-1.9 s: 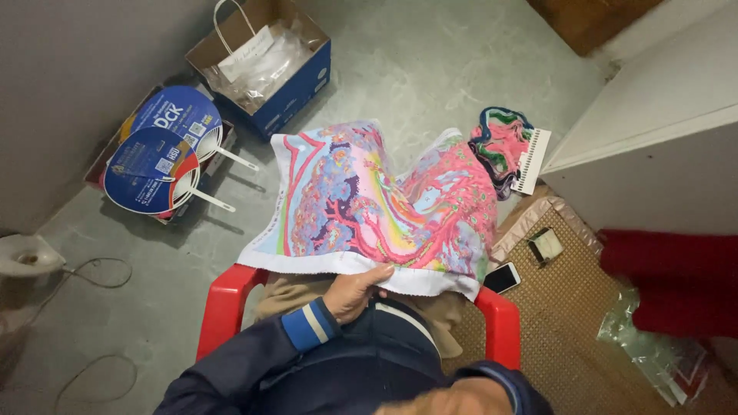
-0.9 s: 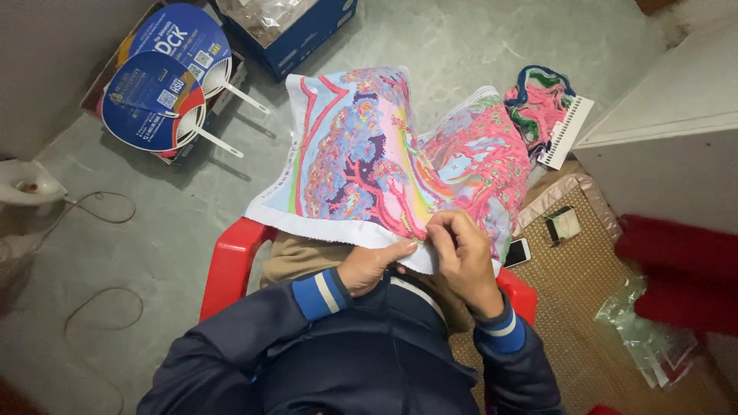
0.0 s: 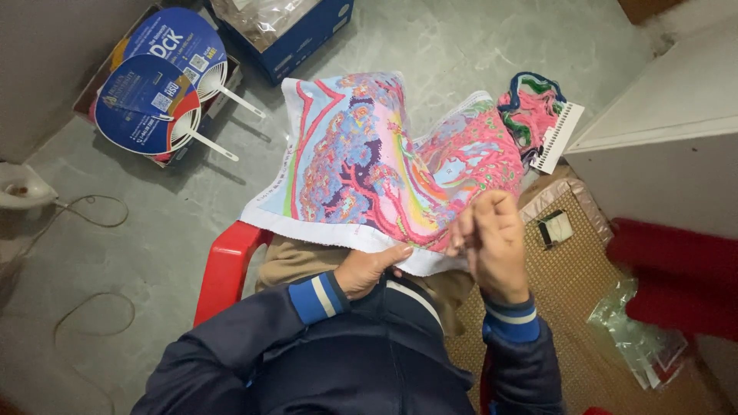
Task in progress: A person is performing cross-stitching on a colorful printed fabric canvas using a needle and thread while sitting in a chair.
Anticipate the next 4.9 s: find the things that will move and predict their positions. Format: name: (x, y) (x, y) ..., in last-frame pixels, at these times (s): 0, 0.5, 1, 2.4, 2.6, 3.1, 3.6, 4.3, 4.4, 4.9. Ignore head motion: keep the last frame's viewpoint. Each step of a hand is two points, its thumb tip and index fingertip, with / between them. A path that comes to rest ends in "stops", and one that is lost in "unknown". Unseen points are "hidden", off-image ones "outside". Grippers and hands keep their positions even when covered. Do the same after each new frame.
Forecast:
sewing needle with thread: (470, 203) (443, 238) (420, 245) (416, 244) (422, 246) (413, 246) (398, 275) (425, 251) stops
left hand: (412, 251)/(410, 235) (412, 254)/(410, 239) (415, 250)/(411, 232) (417, 242)/(406, 208) (417, 243)/(407, 208) (420, 259)/(412, 225) (412, 257)/(414, 247) (414, 254)/(421, 244) (417, 258)/(419, 236) (416, 259)/(414, 229)
right hand: (482, 202)/(482, 206) (454, 237)/(448, 233) (427, 251)/(421, 244) (421, 245)/(416, 246) (432, 246)/(428, 247) (417, 248)/(419, 242) (403, 288)/(400, 285) (436, 258)/(431, 250) (431, 256)/(428, 249) (427, 253)/(423, 250)

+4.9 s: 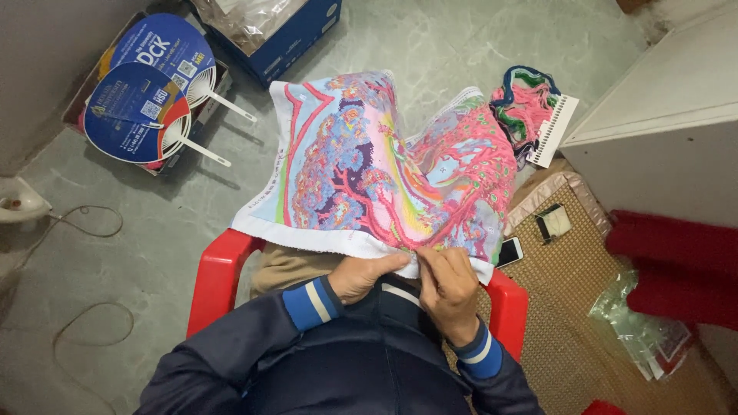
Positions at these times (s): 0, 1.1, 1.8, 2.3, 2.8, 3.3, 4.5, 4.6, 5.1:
sewing needle with thread: (415, 251) (414, 248) (410, 246) (411, 246) (410, 246) (409, 245) (404, 245) (404, 245) (400, 234)
left hand: (412, 260)/(409, 230) (414, 259)/(402, 224) (410, 245)/(396, 217) (413, 245)/(399, 216) (406, 253)/(395, 226) (408, 254)/(397, 223) (417, 258)/(408, 224) (417, 260)/(409, 225) (413, 264)/(410, 231)
right hand: (422, 255)/(418, 252) (420, 252)/(417, 251) (417, 249)/(414, 248) (417, 248)/(414, 249) (413, 246)/(413, 247) (411, 247)/(411, 247) (409, 251)/(409, 249) (404, 254)/(407, 249) (401, 248)/(408, 246)

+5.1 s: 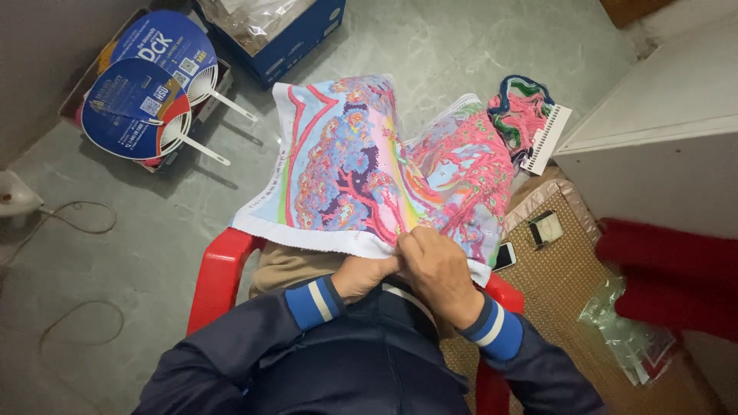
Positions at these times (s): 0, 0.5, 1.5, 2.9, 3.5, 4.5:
sewing needle with thread: (401, 235) (425, 203) (415, 251) stops
left hand: (412, 265)/(410, 233) (424, 261)/(415, 231) (420, 261)/(415, 227) (412, 249)/(398, 215) (408, 250)/(394, 217) (412, 251)/(401, 215)
right hand: (402, 249)/(409, 247) (430, 202)/(427, 211) (427, 258)/(419, 250) (419, 250)/(413, 249) stops

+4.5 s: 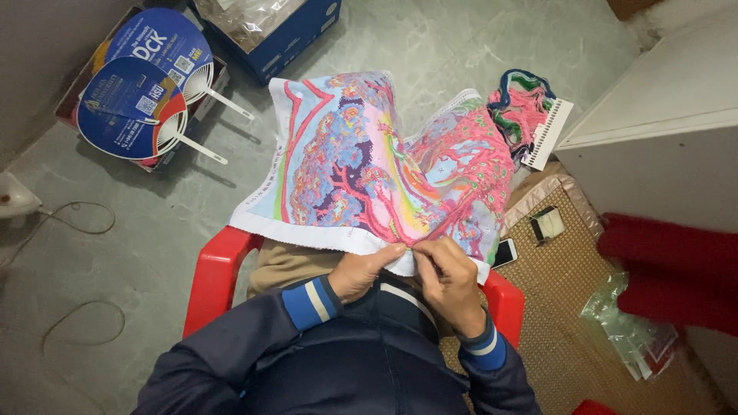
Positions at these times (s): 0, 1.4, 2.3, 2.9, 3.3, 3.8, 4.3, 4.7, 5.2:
sewing needle with thread: (409, 247) (410, 246) (409, 246) (410, 247) (400, 243) (409, 207) (441, 213) (426, 283) (450, 287)
left hand: (410, 247)/(398, 211) (405, 254)/(397, 224) (403, 257)/(393, 227) (411, 258)/(404, 225) (412, 259)/(406, 222) (416, 262)/(411, 225) (418, 259)/(411, 227) (408, 254)/(414, 246) (408, 255)/(414, 237)
right hand: (419, 251)/(413, 250) (414, 246)/(411, 246) (412, 247)/(411, 246) (414, 246)/(414, 249) (402, 251)/(404, 249) (405, 217)/(403, 225) (452, 216)/(442, 216) (443, 296)/(432, 294) (469, 289)/(466, 286)

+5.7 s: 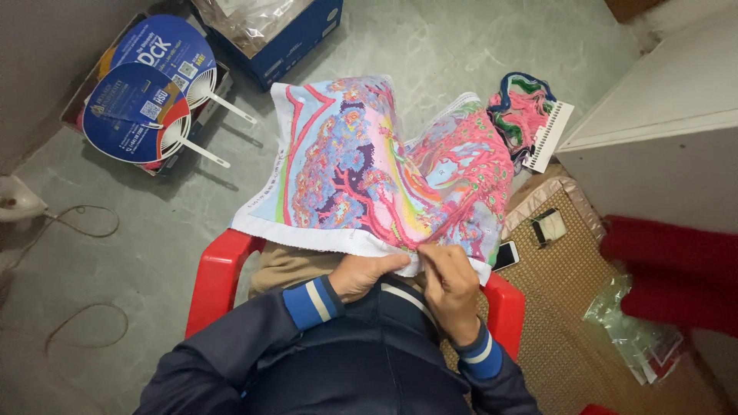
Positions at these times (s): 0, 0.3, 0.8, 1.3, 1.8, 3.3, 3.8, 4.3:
left hand: (416, 261)/(411, 228) (416, 264)/(412, 231) (416, 261)/(411, 229) (415, 263)/(406, 229) (414, 263)/(403, 232) stops

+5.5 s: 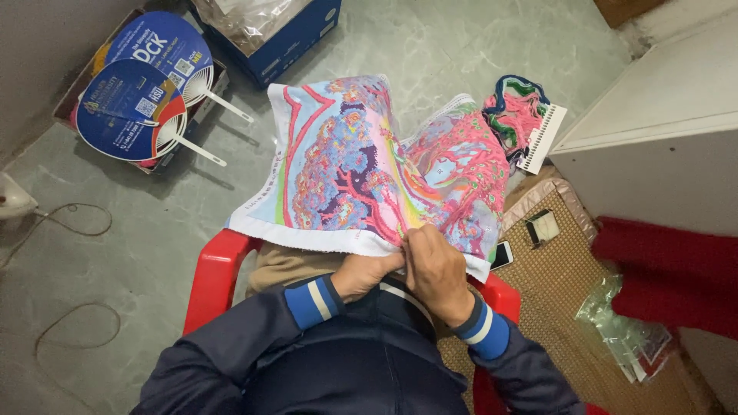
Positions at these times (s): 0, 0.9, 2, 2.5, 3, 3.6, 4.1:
sewing needle with thread: (405, 234) (405, 237) (405, 233) (402, 228) (456, 193) (413, 246) (413, 245)
right hand: (407, 243)/(407, 242) (407, 244)/(407, 245) (407, 243)/(408, 243) (400, 236)/(403, 235) (459, 192)/(460, 192) (420, 249)/(415, 244) (423, 252)/(417, 246)

